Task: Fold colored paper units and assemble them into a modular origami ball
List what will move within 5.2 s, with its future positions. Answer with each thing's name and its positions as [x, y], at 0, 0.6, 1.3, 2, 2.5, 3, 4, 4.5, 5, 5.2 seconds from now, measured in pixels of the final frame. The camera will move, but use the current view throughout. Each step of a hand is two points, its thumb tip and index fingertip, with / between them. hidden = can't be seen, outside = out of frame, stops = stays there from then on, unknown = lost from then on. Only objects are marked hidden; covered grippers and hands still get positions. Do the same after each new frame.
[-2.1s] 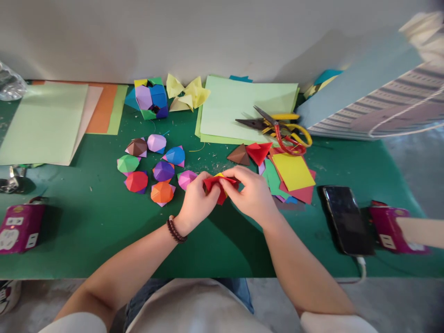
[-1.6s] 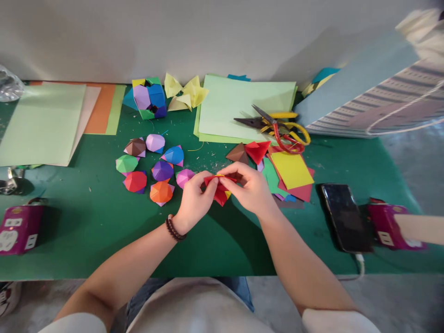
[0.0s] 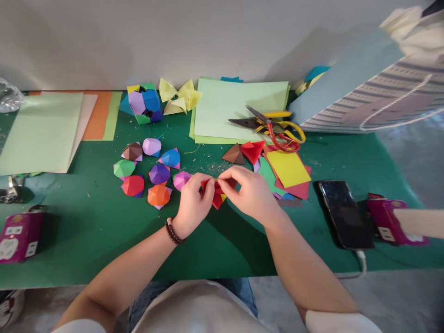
left hand: [211, 180]/[216, 186] [210, 184]/[217, 181] [209, 189]/[222, 178] [215, 194]/[227, 177] [213, 185]/[218, 182] [214, 184]/[218, 185] [214, 187]/[219, 178] [216, 187]/[216, 182] [217, 183]/[224, 176] [218, 184]/[223, 173]
right hand: [222, 180]/[221, 186] [221, 182]/[219, 193] [221, 185]/[214, 187] [225, 184]/[217, 184] [226, 182]/[220, 179] [222, 185]/[221, 187] [224, 183]/[223, 182] [222, 184]/[222, 187] [229, 180]/[230, 182] [230, 179]/[230, 183]

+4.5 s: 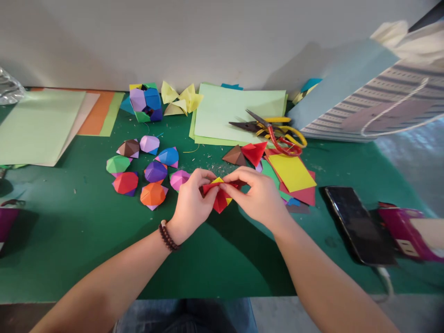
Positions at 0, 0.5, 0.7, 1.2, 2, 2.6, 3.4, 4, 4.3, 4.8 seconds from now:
red and yellow origami unit: [220, 193] [224, 188] [224, 188] [225, 188] [231, 183] [230, 187] [235, 189] [232, 191] [232, 200] [232, 201]
left hand: [216, 187]/[216, 181] [217, 181]/[225, 175] [217, 182]/[223, 171] [217, 181]/[222, 174] [222, 182]/[217, 183] [220, 187]/[214, 199] [234, 188]/[214, 201] [221, 187]/[209, 204] [218, 193]/[208, 208] [220, 193]/[210, 208]
right hand: [223, 183]/[222, 186] [230, 177]/[231, 181] [231, 177]/[231, 181] [231, 178]/[230, 178] [227, 178]/[229, 175] [225, 182]/[229, 179] [228, 184]/[232, 179] [228, 186]/[227, 181] [224, 186]/[224, 188] [223, 186]/[222, 191]

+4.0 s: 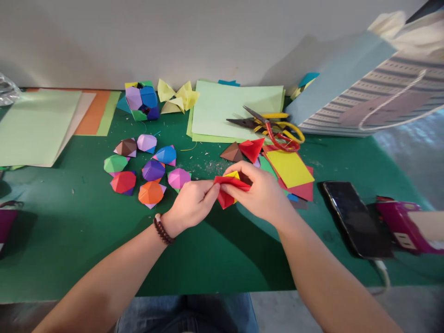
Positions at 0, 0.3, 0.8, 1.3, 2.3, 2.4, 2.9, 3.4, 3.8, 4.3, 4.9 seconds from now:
red and yellow origami unit: [229, 188] [229, 197] [229, 198] [228, 199] [230, 196] [229, 199] [224, 193] [222, 194] [223, 195] [222, 196] [220, 192]
left hand: [218, 184]/[207, 202] [215, 191]/[206, 205] [217, 191]/[207, 205] [217, 191]/[207, 205] [216, 188]/[209, 202] [216, 187]/[209, 202] [216, 185]/[210, 195] [214, 183]/[212, 194] [215, 184]/[219, 189] [218, 182]/[215, 191] [214, 181]/[214, 191]
right hand: [225, 184]/[224, 178] [221, 184]/[220, 185] [219, 184]/[219, 189] [220, 181]/[218, 189] [224, 179]/[220, 180] [222, 182]/[219, 183] [224, 180]/[221, 179] [222, 182]/[219, 183] [227, 182]/[227, 190] [227, 183]/[221, 187] [223, 181]/[219, 182]

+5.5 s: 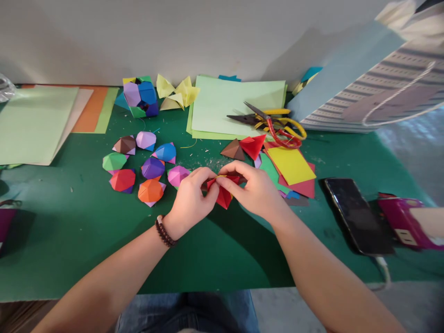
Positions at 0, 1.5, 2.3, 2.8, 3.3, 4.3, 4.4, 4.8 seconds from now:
left hand: [213, 183]/[218, 187] [213, 180]/[217, 185] [214, 179]/[218, 181] [215, 181]/[225, 180] [219, 175]/[215, 175] [223, 183]/[220, 173] [222, 182]/[219, 172] [220, 183]/[214, 175]
right hand: [218, 179]/[219, 178] [223, 178]/[223, 185] [225, 180]/[224, 184] [228, 179]/[227, 190] [224, 180]/[220, 176] [226, 169]/[222, 177] [226, 169]/[222, 177] [223, 179]/[224, 184]

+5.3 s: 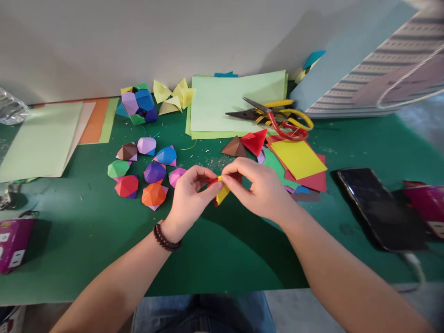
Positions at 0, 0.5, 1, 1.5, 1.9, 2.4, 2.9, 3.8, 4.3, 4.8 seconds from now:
red and yellow origami unit: [220, 191] [223, 196] [224, 197] [222, 197] [206, 177] [219, 184] [217, 189] [218, 194] stops
left hand: [224, 183]/[215, 180] [217, 180]/[219, 187] [219, 178]/[219, 187] [216, 180]/[217, 187] [192, 164]/[197, 171] [214, 173]/[220, 172] [214, 179]/[216, 183] [212, 182]/[216, 188] stops
right hand: [224, 176]/[226, 182] [224, 179]/[225, 184] [221, 178]/[225, 184] [222, 180]/[225, 186] [217, 187]/[217, 163] [228, 173]/[222, 171] [225, 179]/[223, 183] [223, 181]/[223, 187] [225, 180]/[224, 188] [226, 180]/[222, 191]

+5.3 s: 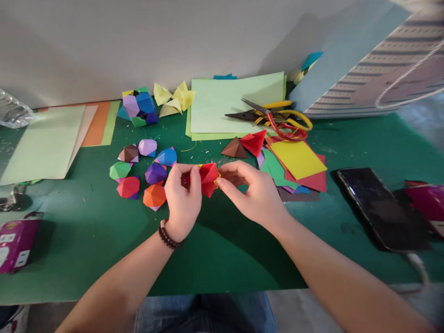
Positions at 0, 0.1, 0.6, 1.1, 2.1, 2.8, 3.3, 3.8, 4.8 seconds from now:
red and yellow origami unit: [207, 179] [215, 178] [219, 187] [220, 192] [215, 192] [214, 191] [211, 177] [219, 186] [219, 186]
left hand: [197, 168]/[200, 174] [202, 173]/[205, 172] [211, 177]/[214, 179] [212, 179]/[216, 180] [210, 180]/[212, 185] [212, 181]/[219, 182] [204, 172]/[207, 173] [212, 177]/[215, 179] [208, 175]/[211, 180]
right hand: [219, 179]/[219, 174] [223, 175]/[222, 175] [224, 175]/[218, 176] [222, 178]/[220, 182] [221, 182]/[218, 186] [222, 180]/[220, 185] [220, 178]/[214, 170] [223, 175]/[217, 174] [224, 178]/[218, 170]

